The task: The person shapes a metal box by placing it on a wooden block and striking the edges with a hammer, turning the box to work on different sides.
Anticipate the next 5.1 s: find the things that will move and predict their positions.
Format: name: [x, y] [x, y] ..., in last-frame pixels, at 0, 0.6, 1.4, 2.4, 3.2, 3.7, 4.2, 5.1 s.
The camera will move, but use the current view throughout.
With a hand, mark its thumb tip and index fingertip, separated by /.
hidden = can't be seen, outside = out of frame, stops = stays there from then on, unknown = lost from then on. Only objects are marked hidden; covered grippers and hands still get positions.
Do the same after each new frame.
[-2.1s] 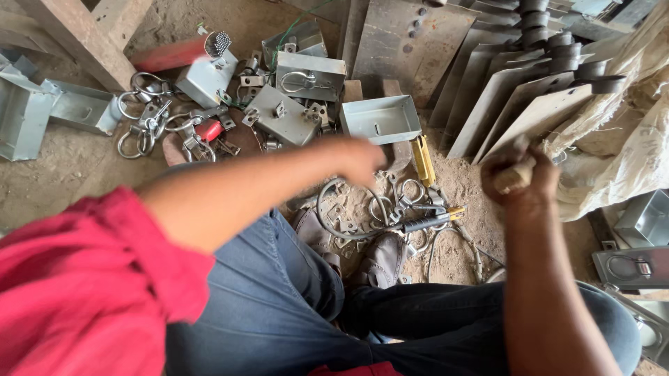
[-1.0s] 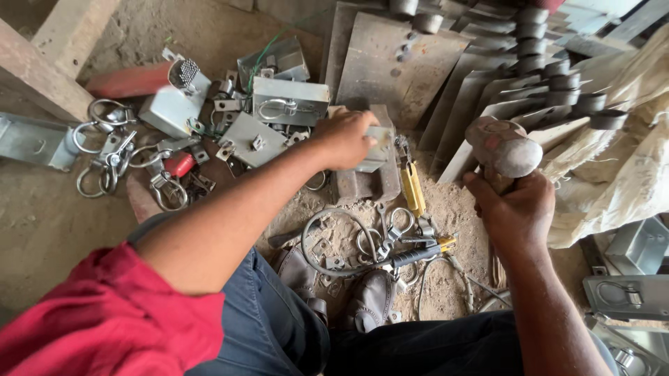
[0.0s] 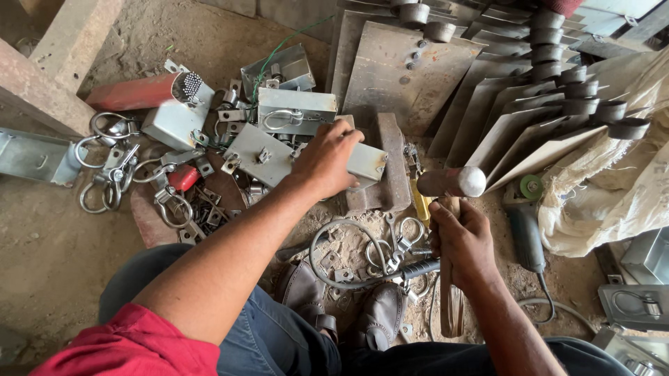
hammer with wooden handle: [451, 214] [451, 217] [441, 219] [433, 183] [430, 192] [434, 187] [413, 196] [421, 188]
right hand: [433, 206]/[433, 212] [436, 207]/[434, 213] [440, 206]/[427, 216] [456, 162]/[422, 183] [450, 173]/[419, 193] [456, 175]/[425, 188] [428, 175]/[405, 204] [436, 166]/[413, 200]

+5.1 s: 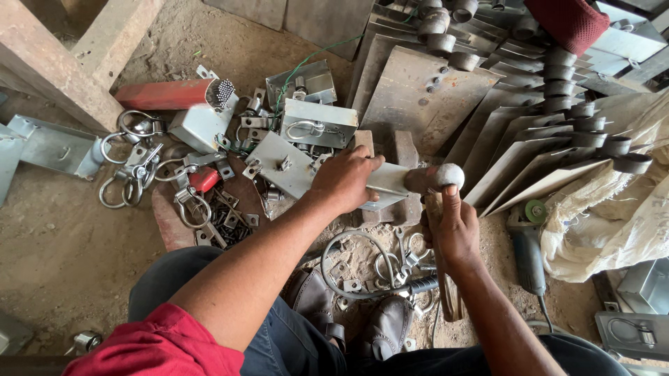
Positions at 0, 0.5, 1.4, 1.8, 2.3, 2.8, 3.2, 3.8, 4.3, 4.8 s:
open galvanized metal box: [378, 184] [380, 187] [377, 187] [377, 186] [377, 188] [376, 189] [377, 190] [374, 188] [398, 176] [397, 180]
hammer with wooden handle: [437, 207] [476, 194] [455, 201] [433, 203] [449, 200] [443, 204] [437, 205] [462, 202] [456, 207] [435, 204]
left hand: [375, 201]/[380, 158] [373, 205]/[381, 164] [373, 204]/[378, 160] [373, 202]/[378, 160] [372, 206]/[378, 164] [372, 205]/[379, 162] [370, 205]/[379, 164] [363, 201]/[357, 161] [387, 194]/[370, 155] [392, 201]/[368, 178]
right hand: [453, 187]/[428, 218] [519, 203]/[467, 190] [483, 188]/[449, 192] [455, 184]/[434, 206] [468, 181]/[442, 197] [459, 186]/[437, 206] [451, 192]/[436, 219] [492, 185]/[455, 201] [479, 198]/[448, 216] [457, 201]/[427, 205]

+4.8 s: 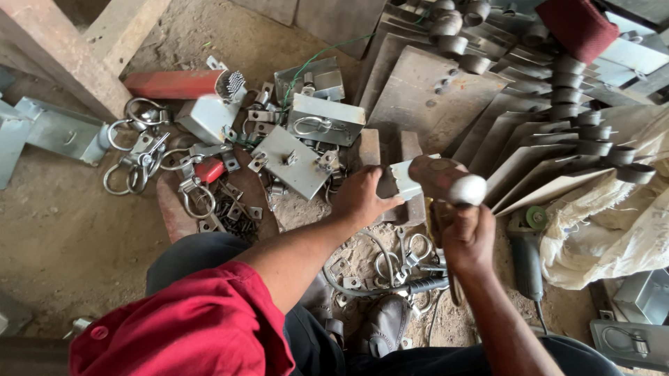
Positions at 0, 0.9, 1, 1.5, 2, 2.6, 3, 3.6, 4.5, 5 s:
open galvanized metal box: [406, 181] [407, 182] [404, 187] [409, 184] [406, 188] [411, 184] [344, 202] stops
hammer with wooden handle: [445, 207] [423, 205] [425, 201] [435, 190] [424, 191] [454, 182] [426, 216] [422, 204] [408, 223] [411, 231]
left hand: [400, 201]/[377, 178] [403, 203]/[382, 181] [403, 204]/[384, 184] [403, 205]/[385, 183] [405, 209]/[387, 186] [402, 207]/[393, 168] [368, 221]/[371, 198] [371, 226]/[373, 205] [367, 217]/[371, 206] [374, 222]/[377, 207]
right hand: [469, 205]/[436, 207] [431, 192]/[426, 211] [434, 188]/[426, 208] [431, 180]/[432, 194] [428, 175]/[422, 201] [481, 170]/[441, 188] [433, 198]/[419, 226] [428, 191]/[416, 220] [413, 212]/[413, 229] [410, 223]/[413, 236]

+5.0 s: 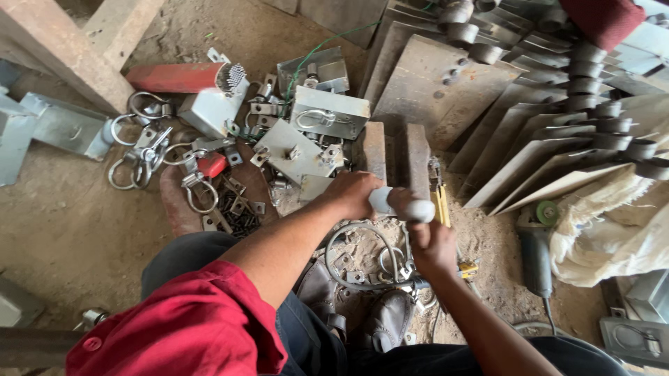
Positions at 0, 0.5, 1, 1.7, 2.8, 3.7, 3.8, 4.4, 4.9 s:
open galvanized metal box: [345, 194] [341, 195] [340, 197] [362, 193] [348, 192] [342, 190] [342, 188] [344, 193] [348, 196]
hammer with wooden handle: [414, 227] [405, 237] [409, 222] [437, 220] [431, 215] [423, 220] [411, 224] [410, 216] [420, 209]
left hand: [376, 218]/[380, 203] [366, 210]/[373, 200] [367, 215]/[369, 201] [378, 214]/[386, 224] [359, 182]/[366, 168] [355, 186]/[361, 169] [357, 185]/[362, 169] [359, 193]/[366, 175] [360, 194]/[366, 179]
right hand: [413, 219]/[417, 232] [409, 235]/[406, 238] [412, 212]/[423, 222] [423, 203]/[422, 222] [420, 208]/[417, 219] [426, 207]/[416, 219] [416, 209]/[411, 228] [418, 201]/[411, 216] [421, 193]/[416, 209]

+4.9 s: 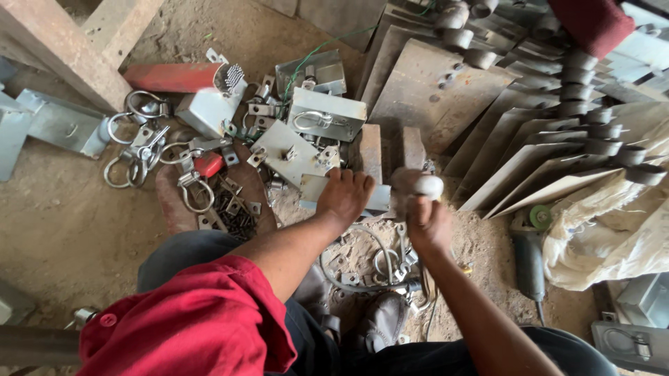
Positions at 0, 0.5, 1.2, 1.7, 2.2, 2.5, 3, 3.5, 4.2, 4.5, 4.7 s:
open galvanized metal box: [345, 195] [345, 194] [342, 193] [380, 189] [391, 226] [371, 264] [361, 253] [351, 182] [347, 184] [345, 187] [345, 189]
hammer with wooden handle: [417, 210] [418, 210] [420, 234] [426, 230] [434, 230] [412, 239] [422, 235] [432, 224] [427, 214] [426, 211] [416, 217]
left hand: [358, 194]/[364, 179] [351, 200]/[361, 179] [348, 193]/[358, 173] [361, 169]/[354, 159] [383, 186]/[399, 161] [371, 230]/[369, 225] [345, 225]/[348, 223] [329, 170]/[349, 154] [317, 180]/[351, 159] [316, 195]/[348, 163] [322, 193]/[349, 162]
right hand: [418, 194]/[413, 210] [427, 192]/[420, 209] [424, 221]/[417, 239] [428, 217]/[414, 228] [411, 230]/[419, 226] [388, 254]/[402, 235] [424, 220]/[411, 234] [437, 207]/[420, 225] [420, 200]/[422, 211] [425, 198]/[422, 215] [411, 201]/[416, 216]

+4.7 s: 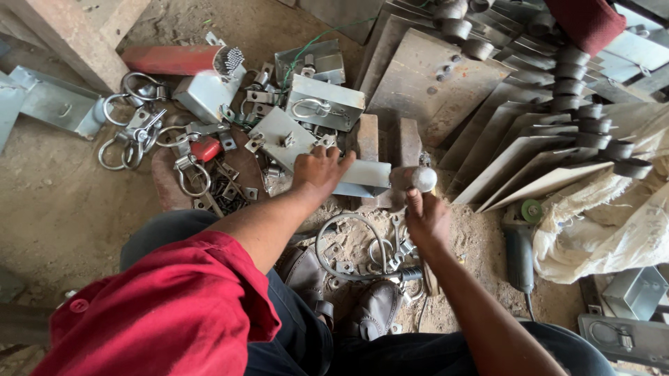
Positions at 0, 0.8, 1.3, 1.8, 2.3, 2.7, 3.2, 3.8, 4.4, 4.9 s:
open galvanized metal box: [346, 176] [349, 178] [350, 178] [347, 180] [343, 180] [341, 179] [359, 204] [371, 189] [345, 181] [349, 182]
hammer with wooden handle: [415, 206] [421, 187] [420, 186] [419, 189] [416, 192] [430, 205] [424, 209] [427, 213] [433, 197] [411, 206]
left hand: [322, 180]/[350, 149] [327, 186]/[353, 152] [325, 185]/[354, 151] [318, 187]/[351, 154] [322, 185]/[347, 153] [323, 173]/[338, 154] [324, 191]/[352, 180] [355, 207]/[359, 197] [356, 185]/[347, 167] [359, 185]/[351, 170]
right hand: [412, 189]/[415, 204] [423, 169]/[415, 186] [426, 167]/[415, 195] [416, 171]/[414, 191] [420, 176]/[414, 194] [425, 193]/[421, 210] [400, 207]/[412, 207] [425, 188]/[410, 209] [429, 186]/[425, 184] [410, 194]/[411, 207]

